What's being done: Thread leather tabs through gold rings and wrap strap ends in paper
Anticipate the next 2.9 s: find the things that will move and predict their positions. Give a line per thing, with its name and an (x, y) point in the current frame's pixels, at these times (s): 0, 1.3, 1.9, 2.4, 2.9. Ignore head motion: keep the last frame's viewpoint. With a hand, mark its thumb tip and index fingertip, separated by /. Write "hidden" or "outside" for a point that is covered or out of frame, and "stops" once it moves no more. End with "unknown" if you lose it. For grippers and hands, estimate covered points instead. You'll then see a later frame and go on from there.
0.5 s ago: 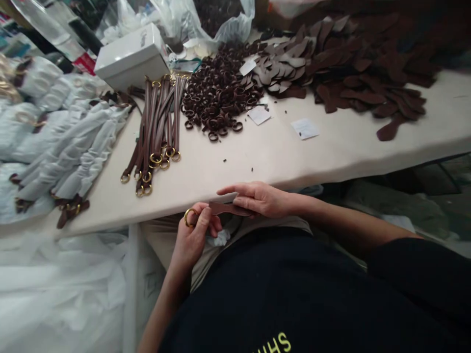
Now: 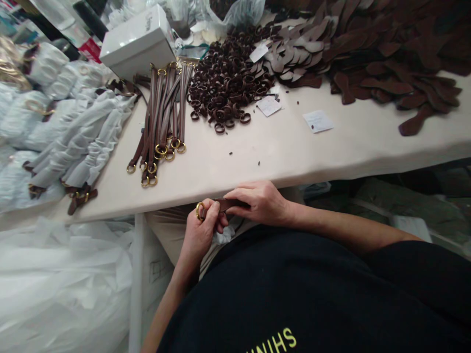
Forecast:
brown leather strap with gold ring: (202, 213) (208, 200) (214, 220) (96, 216) outside
brown leather tab: (227, 205) (223, 195) (207, 208) (64, 193) outside
white paper sleeve: (224, 234) (220, 232) (206, 248) (176, 241) (139, 197)
left hand: (219, 202)/(221, 218) (210, 205)/(217, 204) (208, 213)/(219, 238) (86, 207)/(100, 185) (10, 231)/(13, 231)
right hand: (226, 210)/(225, 201) (215, 194)/(218, 198) (212, 205)/(217, 211) (205, 232)/(193, 221) (200, 149)/(199, 151)

